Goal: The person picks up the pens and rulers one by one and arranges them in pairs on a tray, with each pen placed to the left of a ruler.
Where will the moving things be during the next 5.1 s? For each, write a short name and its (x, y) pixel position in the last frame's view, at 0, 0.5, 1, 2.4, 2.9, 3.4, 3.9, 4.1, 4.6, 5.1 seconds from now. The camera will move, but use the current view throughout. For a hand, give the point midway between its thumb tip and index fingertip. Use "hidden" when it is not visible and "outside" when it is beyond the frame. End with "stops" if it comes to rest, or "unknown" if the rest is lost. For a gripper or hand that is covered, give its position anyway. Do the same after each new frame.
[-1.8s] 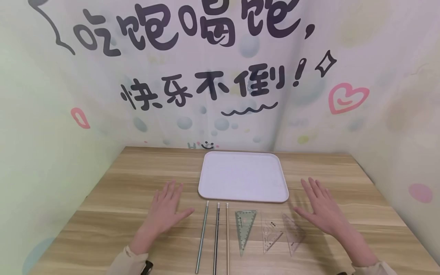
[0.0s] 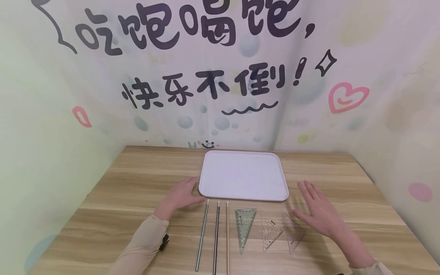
right hand: (294, 196) (294, 197) (293, 198) (287, 201) (286, 200) (285, 201) (280, 201) (277, 201) (271, 201) (266, 204)

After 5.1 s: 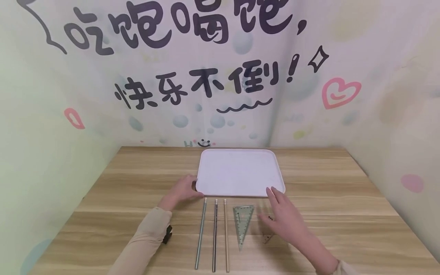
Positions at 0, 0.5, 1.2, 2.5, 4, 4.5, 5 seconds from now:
right hand: (263, 201) (257, 205) (241, 211) (218, 229) (192, 250) (194, 255) (195, 254)

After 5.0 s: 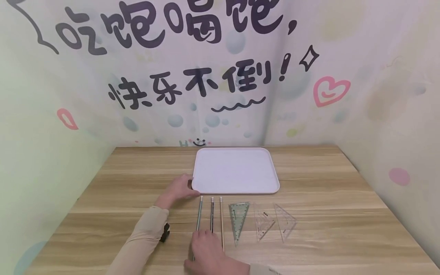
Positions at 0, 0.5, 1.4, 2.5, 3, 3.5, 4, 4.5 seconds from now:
right hand: (191, 251) (195, 247) (195, 251) (197, 245) (196, 247) (197, 247) (201, 248) (207, 252)

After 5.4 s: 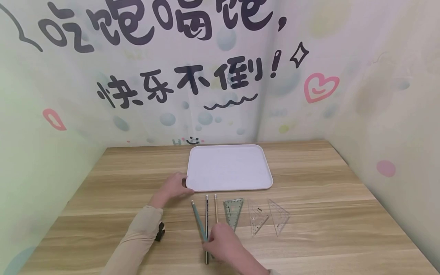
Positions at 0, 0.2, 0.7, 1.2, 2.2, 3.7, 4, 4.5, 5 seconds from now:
teal pencil: (202, 230) (205, 230) (209, 228) (212, 222) (211, 203) (209, 187) (207, 186) (206, 182) (202, 182)
right hand: (207, 249) (208, 249) (213, 244) (216, 239) (215, 218) (210, 198) (208, 195) (206, 190) (203, 191)

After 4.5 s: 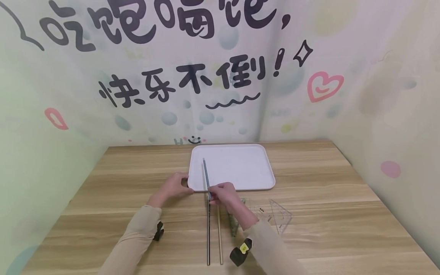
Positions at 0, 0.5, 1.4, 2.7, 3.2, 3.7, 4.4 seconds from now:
teal pencil: (208, 182) (204, 182) (200, 177) (199, 172) stops
right hand: (208, 190) (204, 191) (201, 186) (199, 180) stops

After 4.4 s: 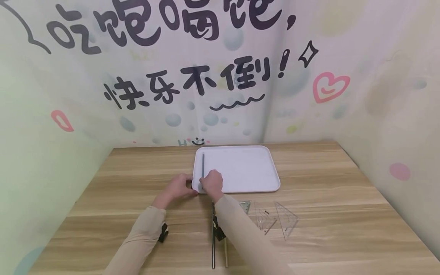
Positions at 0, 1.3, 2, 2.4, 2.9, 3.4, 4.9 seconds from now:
right hand: (204, 181) (204, 180) (203, 180) (201, 180) (198, 174) (205, 172) (221, 175)

